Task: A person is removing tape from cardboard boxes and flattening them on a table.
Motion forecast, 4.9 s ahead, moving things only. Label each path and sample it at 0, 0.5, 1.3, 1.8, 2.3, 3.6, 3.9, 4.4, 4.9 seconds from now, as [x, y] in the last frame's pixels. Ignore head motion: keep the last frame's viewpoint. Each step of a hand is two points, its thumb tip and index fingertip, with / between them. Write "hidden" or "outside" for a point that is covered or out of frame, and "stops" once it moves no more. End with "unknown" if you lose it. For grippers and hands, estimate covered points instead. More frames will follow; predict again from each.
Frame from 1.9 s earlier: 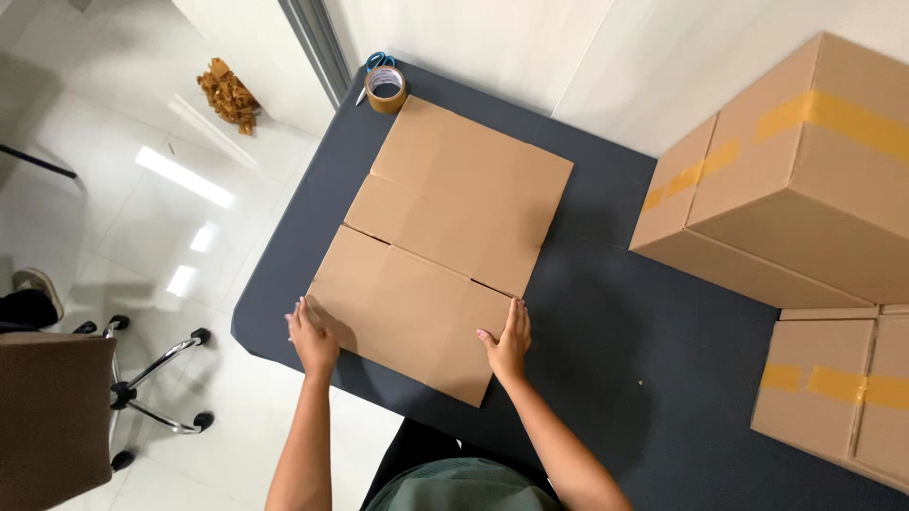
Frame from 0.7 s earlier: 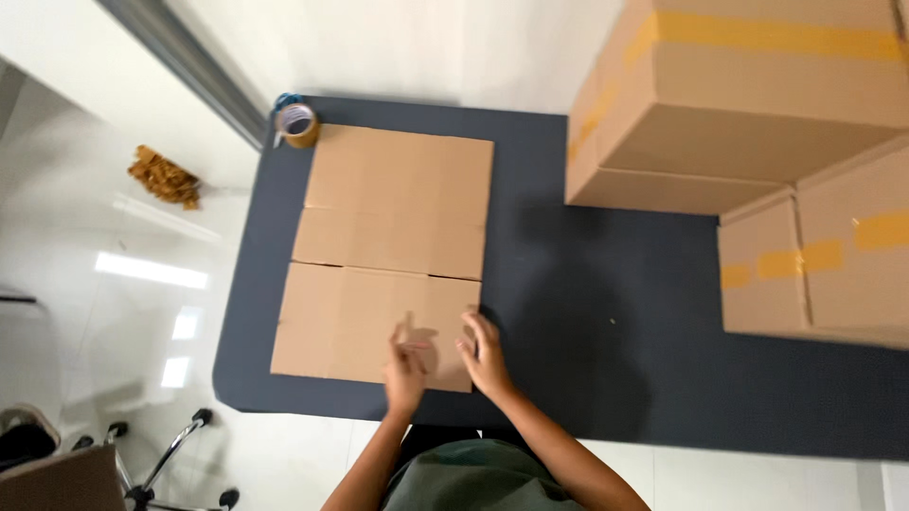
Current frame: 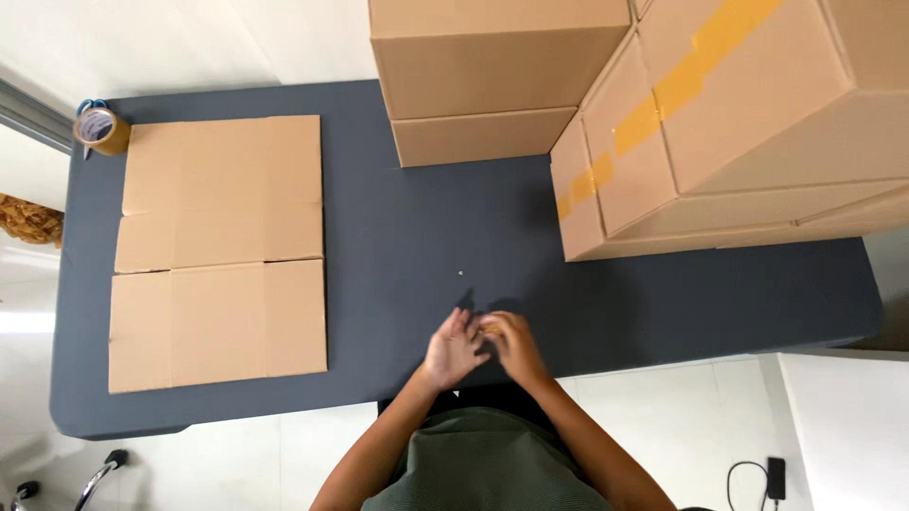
taped cardboard box: [497, 50] [497, 50] [497, 50] [497, 50] [497, 50] outside [422, 70] [443, 248] [433, 275]
small crumpled tape ball: [490, 329] [605, 299] [616, 312] [608, 295] stops
left hand: [453, 309]/[467, 309] [469, 327]/[480, 324] [624, 307]/[611, 305] [600, 307]/[591, 299] [439, 188]/[435, 177] [322, 82]/[320, 74] [313, 225]/[309, 211] [395, 347]/[389, 327] [362, 327]/[375, 319]
right hand: [486, 334]/[482, 322] [598, 303]/[613, 292] [613, 320]/[625, 300] [606, 315]/[626, 297] [568, 212]/[579, 197] [561, 22]/[566, 11] [466, 164]/[492, 83] [425, 333]/[383, 326] [425, 382]/[391, 381]

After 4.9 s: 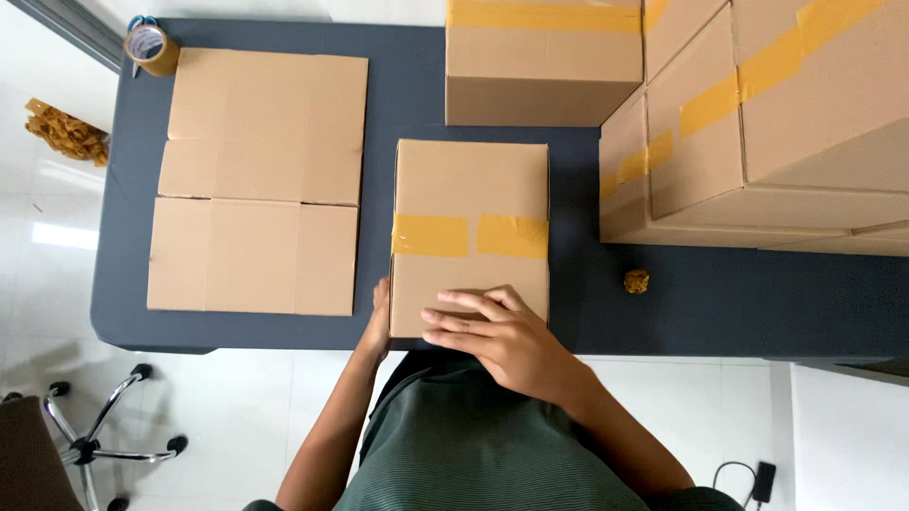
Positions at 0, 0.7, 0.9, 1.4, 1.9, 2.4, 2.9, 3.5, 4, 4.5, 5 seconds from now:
taped cardboard box: [470, 238] [473, 242] [473, 242] [473, 242] [473, 242] [473, 242] [473, 242] [506, 261] [490, 247] [471, 224] [473, 219]
strip of yellow-brown packing tape: [511, 236] [511, 236] [511, 236] [511, 236] [491, 246] [494, 248] [549, 246] [577, 279] [489, 254] [464, 225] [466, 217]
left hand: [392, 281]/[403, 276] [453, 273]/[445, 221] stops
right hand: [457, 342]/[425, 337] [487, 219]/[479, 220] [493, 217]/[481, 221] [493, 216]/[487, 214] [484, 218]/[487, 226] [483, 220]/[488, 222] [540, 220]/[544, 229] [536, 214]/[534, 211] [373, 208]/[369, 211] [338, 176]/[333, 183] [381, 176]/[374, 178]

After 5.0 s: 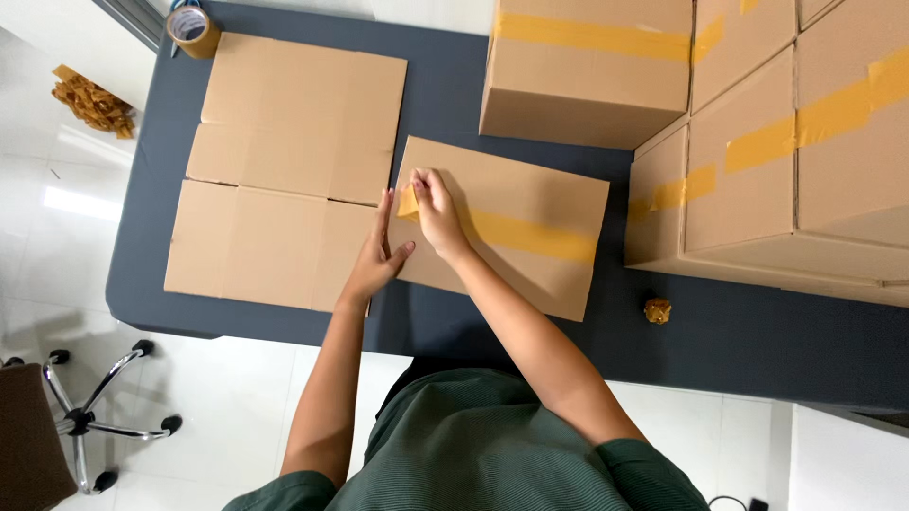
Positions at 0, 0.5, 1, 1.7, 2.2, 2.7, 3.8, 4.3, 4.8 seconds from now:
taped cardboard box: [501, 230] [504, 237] [518, 246] stops
strip of yellow-brown packing tape: [504, 231] [512, 239] [545, 249] [573, 257] [670, 256] [631, 272] [708, 310] hidden hidden
left hand: [415, 247]/[388, 189] [420, 258]/[401, 209] [431, 273]/[418, 224] [500, 281]/[484, 218] unknown
right hand: [414, 179]/[408, 180] [420, 209]/[416, 211] [604, 227]/[602, 223] [491, 253]/[496, 252] [699, 270]/[702, 260] [648, 273]/[653, 255] [709, 320]/[719, 312] [651, 315]/[666, 314] [651, 312]/[675, 314]

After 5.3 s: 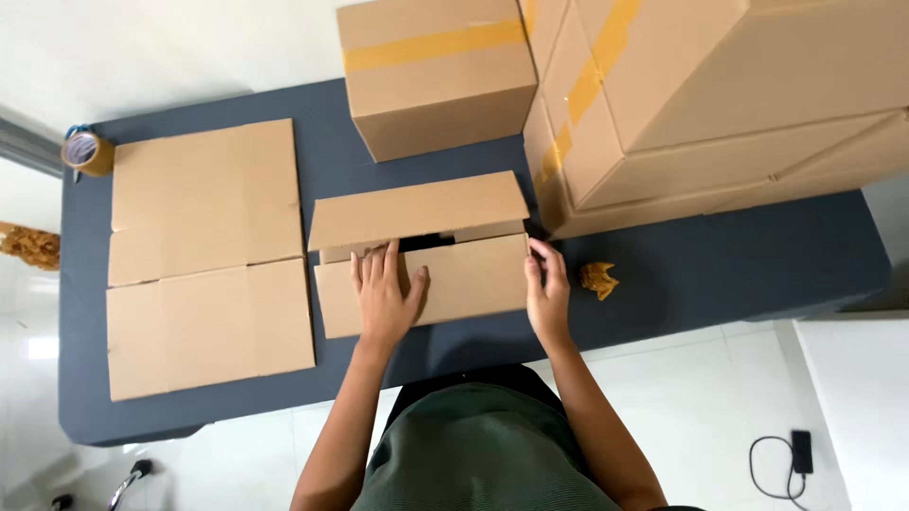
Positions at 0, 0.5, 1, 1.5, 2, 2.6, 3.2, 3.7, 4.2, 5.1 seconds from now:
taped cardboard box: [422, 257] [422, 256] [430, 263] [419, 250] [417, 249] [430, 242] [388, 275] [401, 277] stops
left hand: [424, 271]/[397, 238] [359, 300]/[388, 249] [398, 326]/[394, 304] [326, 291]/[315, 310] [315, 289]/[318, 302] [356, 354]/[341, 323] [194, 281]/[225, 240] [280, 272]/[253, 246] [484, 311]/[471, 254] [503, 308]/[487, 249]
right hand: [534, 261]/[533, 239] [575, 255]/[550, 304] [468, 297]/[464, 281] [499, 264]/[503, 268] [548, 248]/[529, 255] [523, 318]/[531, 300] [514, 206]/[503, 187] [523, 236]/[511, 220] [525, 256]/[520, 242] [518, 248]/[514, 246]

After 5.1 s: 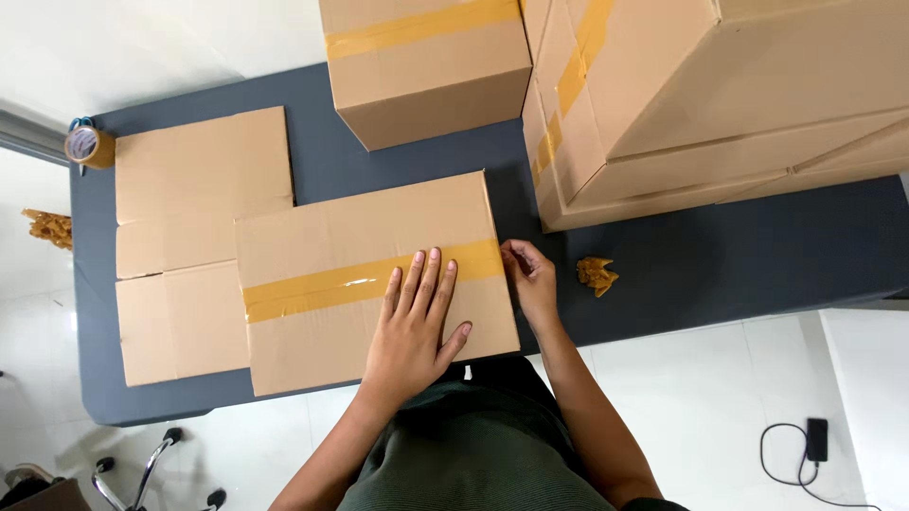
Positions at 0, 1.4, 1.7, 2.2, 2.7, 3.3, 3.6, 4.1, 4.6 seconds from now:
taped cardboard box: [375, 284] [375, 284] [372, 284] [369, 288] [353, 296] [351, 299] [371, 281] stops
strip of yellow-brown packing tape: [366, 281] [363, 293] [319, 316] [120, 368] outside outside [170, 332] [179, 329] [130, 347]
left hand: [471, 325]/[455, 263] [469, 329]/[445, 264] [417, 312]/[360, 257] [290, 343]/[215, 303] [257, 346]/[236, 310] [214, 324]/[234, 334] [223, 318]/[244, 302] [216, 322]/[237, 291] [286, 337]/[271, 289]
right hand: [501, 251]/[497, 248] [528, 229]/[514, 233] [396, 245]/[393, 248] [82, 343]/[95, 322] outside outside [49, 336]/[62, 293] [178, 310]/[162, 303] [85, 344]/[81, 324]

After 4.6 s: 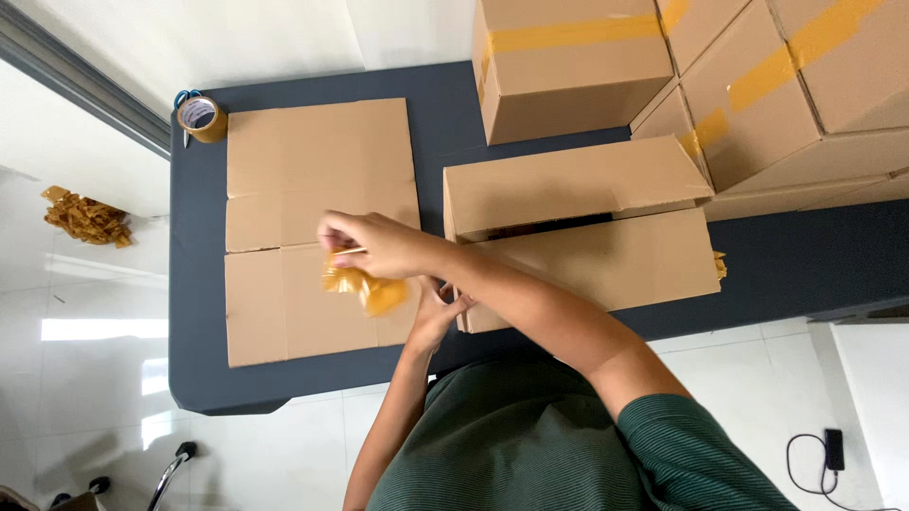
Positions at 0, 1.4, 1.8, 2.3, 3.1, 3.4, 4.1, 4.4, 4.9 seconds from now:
taped cardboard box: [579, 234] [579, 234] [579, 234] [579, 234] [579, 234] [579, 234] [590, 256] [585, 229] [603, 202]
strip of yellow-brown packing tape: [365, 285] [793, 282] hidden hidden hidden hidden hidden hidden hidden
left hand: [482, 294]/[441, 254] [790, 282]/[801, 271] [717, 290]/[726, 268] [695, 281]/[708, 261] [838, 313]/[853, 299] [493, 287]/[499, 279] [574, 308]/[552, 293] [478, 297]/[485, 288] [548, 330]/[514, 290]
right hand: [336, 274]/[333, 255] [797, 280]/[803, 265] [727, 288]/[736, 268] [722, 285]/[734, 276] [733, 288]/[763, 268] [773, 238]/[751, 215] [745, 315]/[763, 301] [744, 314]/[765, 300] [707, 207]/[671, 208]

